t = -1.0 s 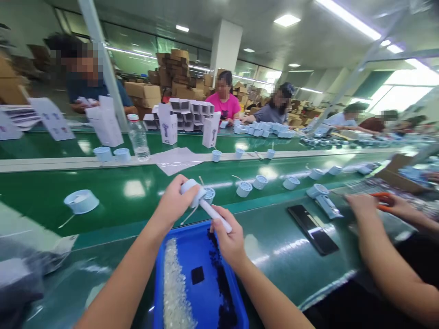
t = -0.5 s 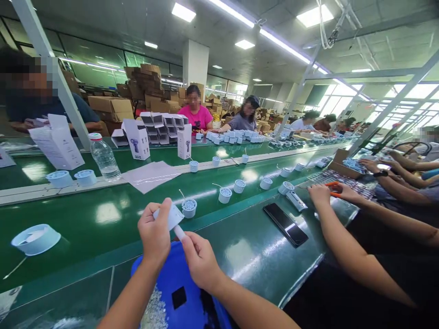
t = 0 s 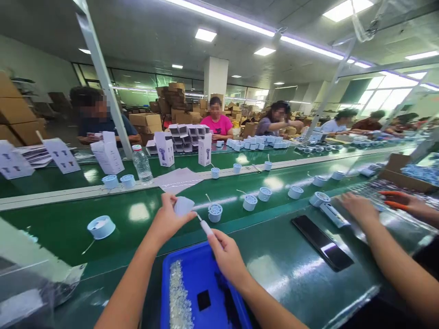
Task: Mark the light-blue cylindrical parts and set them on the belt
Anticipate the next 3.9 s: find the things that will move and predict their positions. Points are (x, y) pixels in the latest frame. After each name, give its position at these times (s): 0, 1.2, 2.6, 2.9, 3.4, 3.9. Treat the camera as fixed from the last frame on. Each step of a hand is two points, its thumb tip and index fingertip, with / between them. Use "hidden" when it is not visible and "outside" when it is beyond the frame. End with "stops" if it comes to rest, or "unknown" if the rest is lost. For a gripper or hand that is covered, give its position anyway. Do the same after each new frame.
white marker pen: (206, 228) (199, 250) (216, 252) (215, 252) (214, 251) (210, 256)
light-blue cylindrical part: (184, 207) (187, 221) stops
light-blue cylindrical part: (102, 227) hidden (156, 228) stops
left hand: (195, 213)/(182, 201) (160, 218)/(154, 230) (163, 224)/(162, 222) (161, 228)/(163, 222) stops
right hand: (211, 233)/(204, 239) (198, 250)/(196, 252) (211, 249)/(216, 257) (210, 248)/(215, 256) (209, 244)/(215, 253) (206, 251)/(211, 259)

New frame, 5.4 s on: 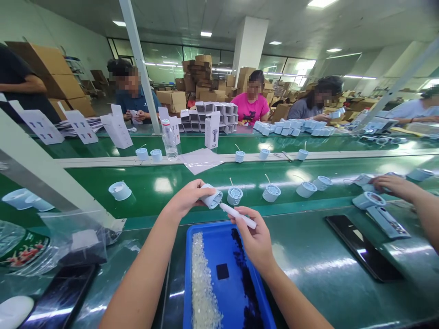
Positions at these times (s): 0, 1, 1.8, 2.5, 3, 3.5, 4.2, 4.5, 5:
white marker pen: (238, 216) (230, 218) (223, 219) (224, 234) (219, 230) (218, 230) (239, 234) (236, 233) (236, 236)
light-blue cylindrical part: (211, 196) (222, 197) (191, 186) (204, 203) stops
light-blue cylindrical part: (120, 190) (120, 190) (120, 190) (120, 190) (137, 191) (173, 190) (183, 193) (182, 192) (181, 198)
left hand: (217, 190)/(207, 191) (226, 181)/(214, 191) (216, 191)/(205, 179) (170, 189)/(158, 186) (161, 191)/(151, 195) (191, 193)/(184, 199) (193, 194)/(186, 199) (188, 197)/(184, 196) (189, 198)/(185, 199)
right hand: (239, 218)/(237, 212) (230, 223)/(223, 220) (221, 224)/(217, 224) (222, 229)/(222, 232) (220, 227)/(217, 229) (218, 227)/(217, 230) (234, 226)/(242, 236) (231, 227)/(239, 236) (228, 229)/(235, 239)

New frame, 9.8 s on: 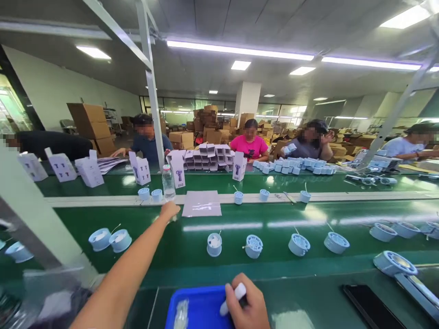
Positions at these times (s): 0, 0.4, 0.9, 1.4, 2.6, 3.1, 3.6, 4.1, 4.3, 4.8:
white marker pen: (233, 298) (226, 297) (222, 312) (212, 327) (219, 277) (222, 278) (266, 257) (224, 305) (209, 318) (202, 326)
light-blue cylindrical part: (214, 244) (214, 244) (214, 244) (214, 244) (214, 244) (214, 244) (244, 242) (209, 238) (192, 236) (193, 239)
light-blue cylindrical part: (120, 240) (129, 243) (174, 230) (186, 230) (208, 251) (213, 248) (212, 254) stops
left hand: (175, 212)/(173, 211) (126, 252)/(135, 239) (174, 225)/(164, 226) (181, 221)/(183, 224) (210, 238)/(203, 250) (215, 239)/(206, 239) (238, 252)/(240, 241) unknown
right hand: (227, 287)/(234, 306) (230, 282)/(227, 291) (216, 300)/(222, 316) outside (224, 291)/(218, 283) (225, 287)/(217, 294) (268, 266)/(254, 260) (220, 296)/(223, 300) (203, 315)/(207, 320) (197, 326)/outside

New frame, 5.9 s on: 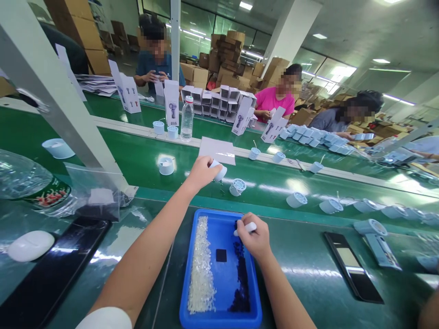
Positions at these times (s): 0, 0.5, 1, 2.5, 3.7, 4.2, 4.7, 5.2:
white marker pen: (246, 228) (231, 249) (260, 208) (237, 218) (227, 225) (250, 216) (244, 219) (240, 224)
light-blue cylindrical part: (218, 170) (225, 171) (246, 182) (234, 188) stops
light-blue cylindrical part: (166, 165) (166, 165) (166, 165) (166, 165) (198, 177) (204, 162) (206, 163) (209, 162)
left hand: (220, 167)/(211, 170) (230, 164)/(221, 167) (244, 175)/(233, 177) (211, 170)/(207, 163) (204, 184)/(200, 169) (208, 164)/(199, 154) (211, 165)/(202, 155) (214, 164)/(202, 154)
right hand: (239, 221)/(245, 233) (225, 241)/(234, 252) (266, 210)/(258, 203) (238, 218)/(233, 217) (224, 221)/(224, 225) (248, 211)/(250, 221) (241, 213)/(243, 223) (236, 220)/(239, 229)

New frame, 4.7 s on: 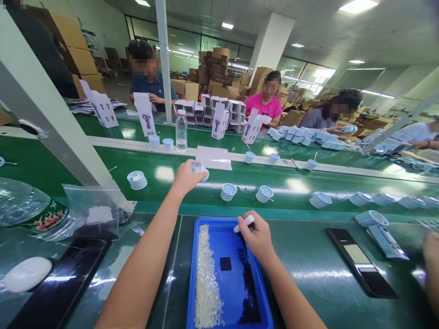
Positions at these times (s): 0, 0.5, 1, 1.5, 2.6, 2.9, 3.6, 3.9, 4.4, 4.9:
white marker pen: (244, 223) (240, 229) (257, 215) (259, 211) (249, 212) (242, 211) (228, 223) (230, 230) (247, 220) (236, 229)
light-blue cylindrical part: (199, 171) (202, 170) (244, 174) (271, 183) (251, 200) (215, 187) (221, 190) stops
light-blue cylindrical part: (137, 180) (137, 180) (137, 180) (137, 180) (137, 180) (137, 180) (179, 185) (193, 186) (191, 163) (193, 157)
left hand: (207, 173)/(198, 163) (209, 172)/(198, 163) (228, 170)/(225, 174) (242, 179)/(234, 181) (248, 184)/(239, 190) (227, 196)/(217, 182) (195, 191)/(192, 187) (196, 193)/(193, 180) (187, 154)/(183, 158) (187, 150)/(191, 149)
right hand: (240, 217)/(244, 227) (236, 225)/(240, 234) (259, 219)/(255, 213) (261, 214)/(257, 205) (246, 222)/(242, 219) (242, 217)/(241, 213) (229, 224)/(224, 223) (226, 226)/(227, 232) (243, 214)/(245, 224) (232, 225)/(235, 232)

